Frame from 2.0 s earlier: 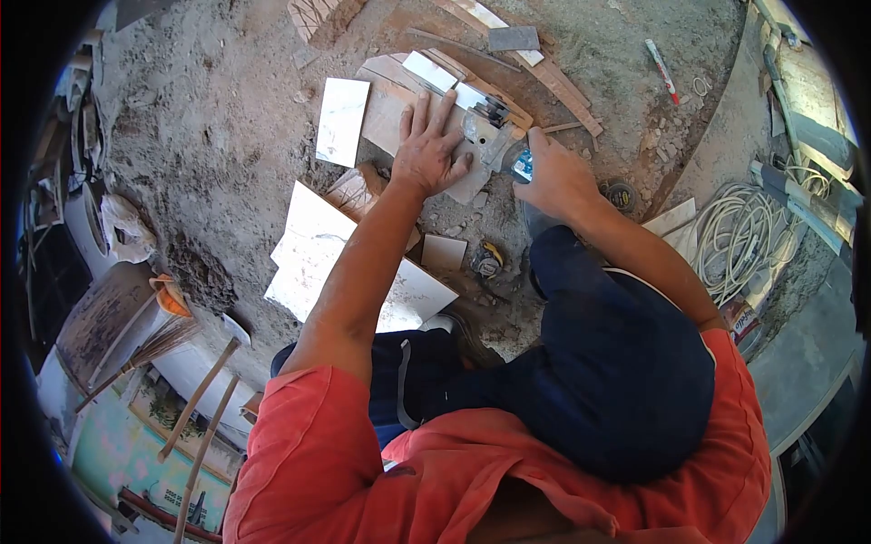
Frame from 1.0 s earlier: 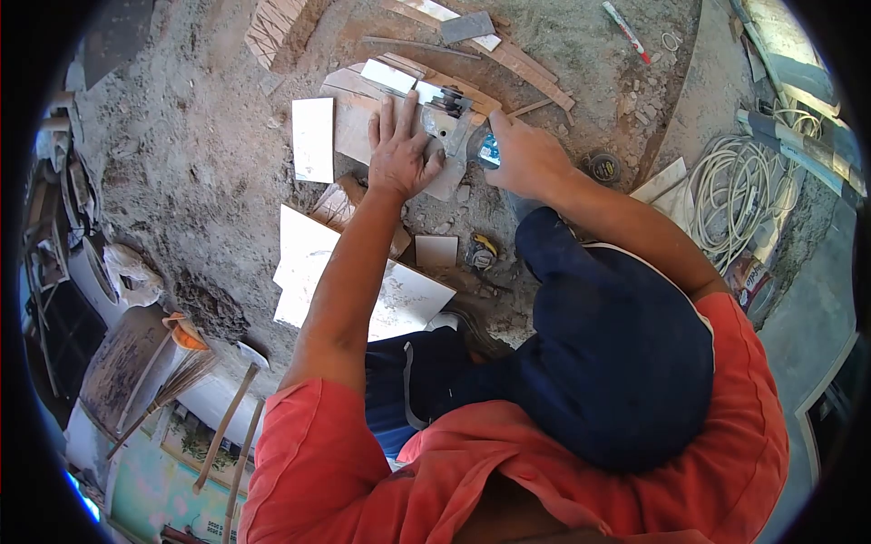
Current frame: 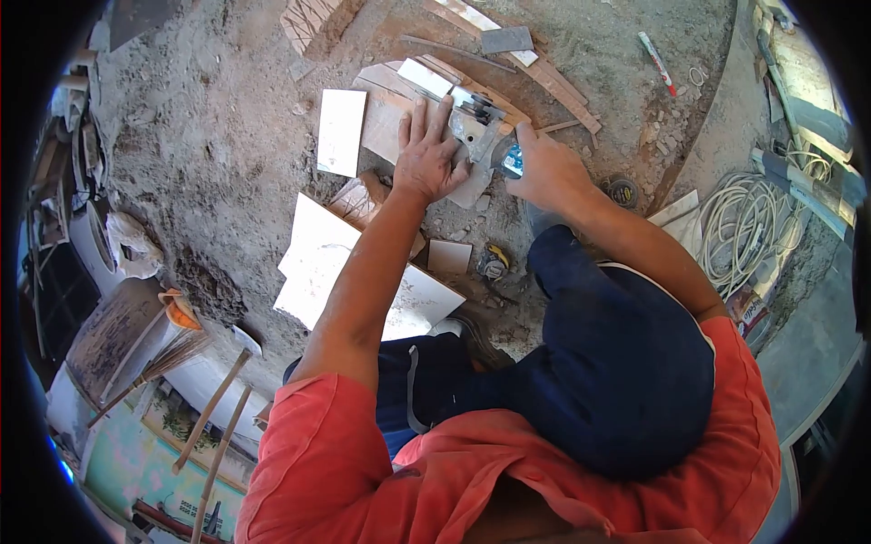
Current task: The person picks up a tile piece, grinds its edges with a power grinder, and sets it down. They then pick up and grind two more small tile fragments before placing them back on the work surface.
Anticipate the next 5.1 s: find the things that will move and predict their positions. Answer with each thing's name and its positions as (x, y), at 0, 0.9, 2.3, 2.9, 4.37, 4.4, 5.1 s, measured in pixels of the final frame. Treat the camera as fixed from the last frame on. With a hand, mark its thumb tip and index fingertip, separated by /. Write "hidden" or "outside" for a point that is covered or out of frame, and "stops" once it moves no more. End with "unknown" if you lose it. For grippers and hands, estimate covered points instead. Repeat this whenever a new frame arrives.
angle grinder: (493, 147) (492, 143) (492, 141) (499, 144) (597, 161) (599, 161) (607, 163)
small white tile strip: (464, 98) (462, 96) (461, 95) (465, 98) (485, 106) (484, 107) (458, 118)
left hand: (465, 163)/(451, 149) (464, 165)/(449, 144) (465, 164)/(449, 144) (466, 162)/(451, 138) (506, 132)/(461, 80) (507, 136)/(462, 81) (425, 145)/(459, 90)
right hand: (516, 182)/(526, 137) (514, 178)/(523, 136) (513, 177)/(523, 131) (522, 183)/(533, 134) (584, 196)/(610, 159) (585, 196)/(611, 159) (592, 201)/(612, 146)

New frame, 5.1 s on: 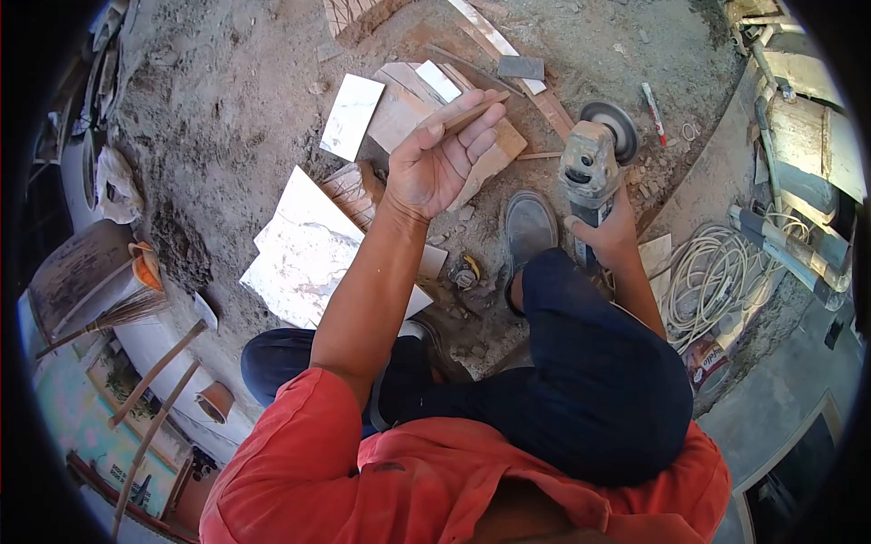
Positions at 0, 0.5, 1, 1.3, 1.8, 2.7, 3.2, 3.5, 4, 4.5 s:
angle grinder: (592, 188) (593, 192) (570, 184) (567, 178) (544, 170) (552, 168) (558, 171) (562, 176) stops
small white tile strip: (471, 114) (478, 121) (460, 131) (451, 135) (468, 130) (463, 129) (471, 134) (476, 138) (470, 124) (450, 109)
left hand: (439, 128)/(477, 93) (455, 118)/(467, 114) (465, 137)/(455, 127) (442, 142)/(442, 136) (456, 138)/(455, 131) (455, 139)/(454, 131) (449, 149)/(455, 138) (455, 157)/(458, 140) (468, 137)/(472, 132) (458, 118)/(451, 105)
right hand: (572, 220)/(598, 174) (578, 227)/(594, 172) (565, 216)/(575, 169) (562, 208)/(569, 167) (539, 201)/(545, 160) (550, 198)/(547, 165) (554, 206)/(552, 176) (555, 208)/(554, 176) (564, 215)/(562, 178) (565, 216)/(558, 175)

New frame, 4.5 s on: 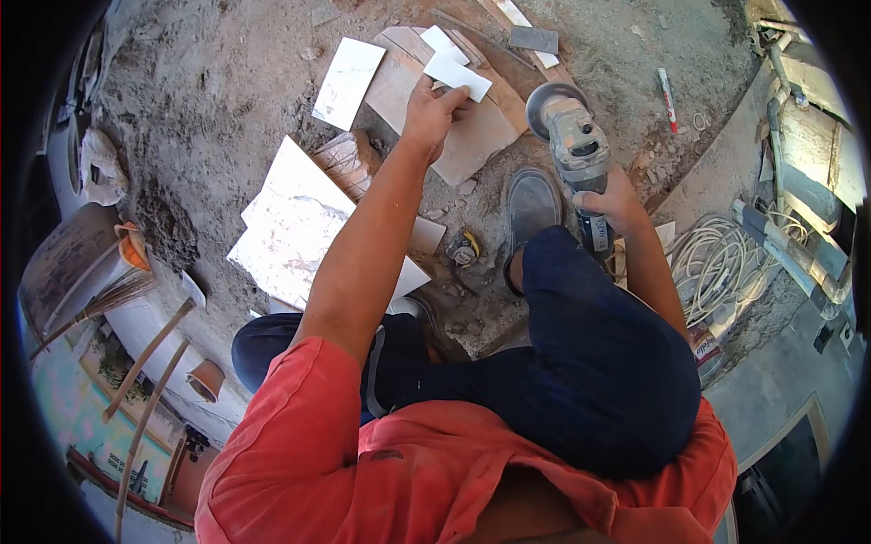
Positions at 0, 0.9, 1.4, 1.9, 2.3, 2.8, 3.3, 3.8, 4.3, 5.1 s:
angle grinder: (581, 159) (572, 143) (555, 136) (556, 135) (557, 137) (559, 137) (560, 137) (560, 137) (544, 134) (566, 138)
small white tile strip: (457, 78) (471, 98) stops
left hand: (467, 88)/(458, 73) (461, 105)/(461, 97) (452, 108)/(459, 97) stops
right hand: (577, 199)/(571, 155) (569, 174)/(564, 142) (557, 168)/(546, 143) (556, 167)/(546, 137) (558, 166)/(548, 143) (559, 164)/(552, 142) (559, 166)/(550, 143) (558, 168)/(548, 140) (542, 167)/(537, 145) (567, 164)/(557, 141)

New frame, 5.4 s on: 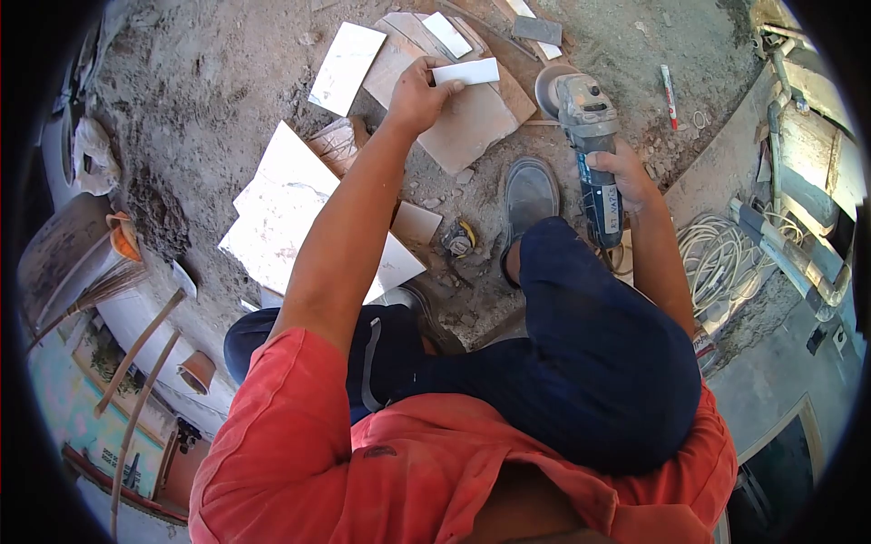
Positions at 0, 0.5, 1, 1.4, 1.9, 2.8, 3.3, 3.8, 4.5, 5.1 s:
angle grinder: (591, 132) (584, 129) (554, 122) (563, 129) (549, 126) (565, 130) (566, 131) (562, 130) (544, 124) (551, 125)
small white tile strip: (465, 72) (473, 85) (468, 90) stops
right hand: (589, 158)/(576, 138) (585, 157)/(570, 134) (553, 150)/(547, 128) (563, 155)/(553, 128) (547, 154)/(542, 136) (567, 155)/(554, 136) (567, 155)/(559, 140) (561, 155)/(554, 145) (542, 157)/(535, 133) (549, 154)/(543, 136)

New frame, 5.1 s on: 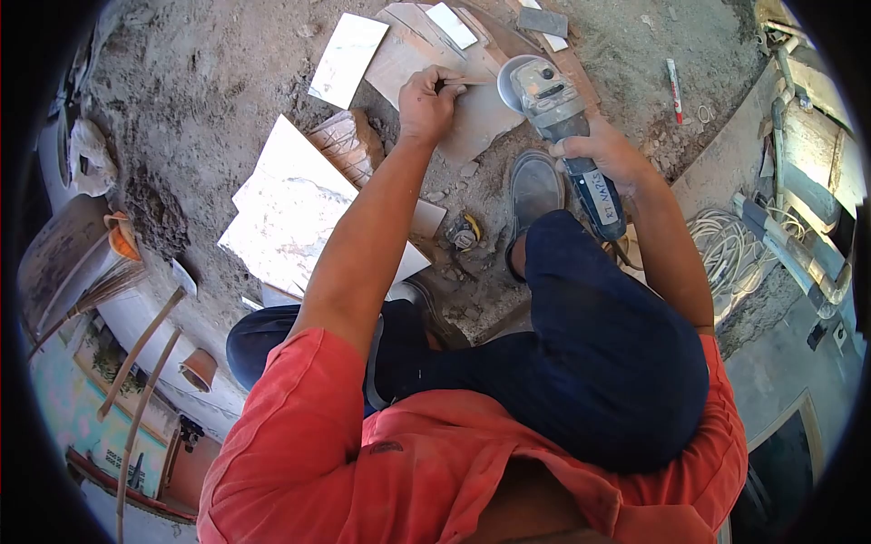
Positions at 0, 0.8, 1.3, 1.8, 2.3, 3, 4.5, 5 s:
angle grinder: (559, 118) (589, 127) (599, 125) (556, 113) (570, 117) (584, 116) stops
small white tile strip: (470, 80) (475, 81) (473, 62) (477, 77) (484, 76) stops
left hand: (459, 86)/(454, 80) (461, 84)/(456, 78) (462, 68)/(457, 61) (472, 85)/(474, 75) (470, 84)/(472, 75) stops
right hand: (558, 148)/(550, 129) (586, 148)/(578, 134) (600, 151)/(586, 134) (553, 144)/(547, 120) (570, 145)/(562, 119) (583, 142)/(574, 124) stops

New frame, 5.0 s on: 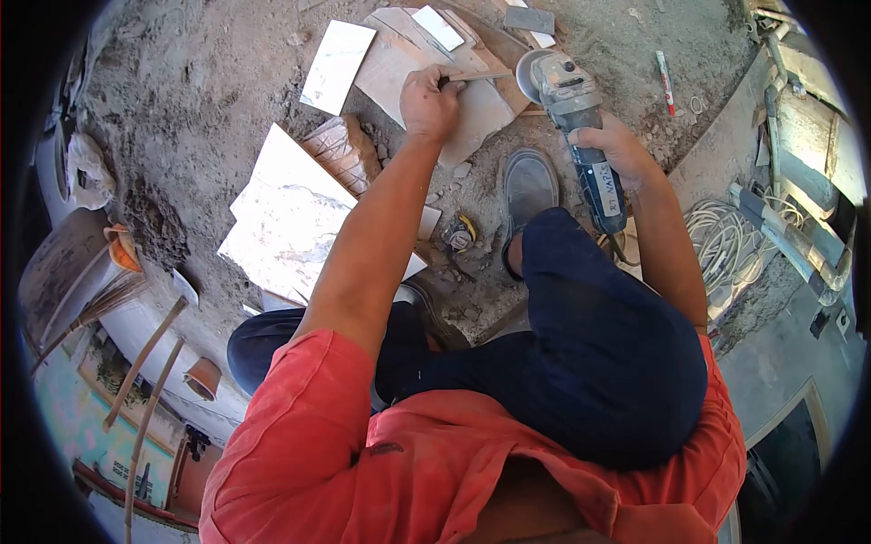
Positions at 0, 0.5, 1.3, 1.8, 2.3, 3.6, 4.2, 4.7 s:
angle grinder: (574, 112) (578, 112) (571, 110) (541, 109) (570, 109) (611, 132) (614, 135) (615, 140)
small white tile strip: (479, 75) (479, 75) (471, 75) (466, 76) (478, 74) (469, 58) (464, 70) (450, 92)
right hand: (574, 137)/(563, 123) (576, 136)/(567, 122) (569, 135)/(562, 118) (538, 140)/(534, 116) (567, 138)/(557, 112) (608, 158)/(594, 137) (611, 162)/(597, 139) (612, 165)/(599, 141)

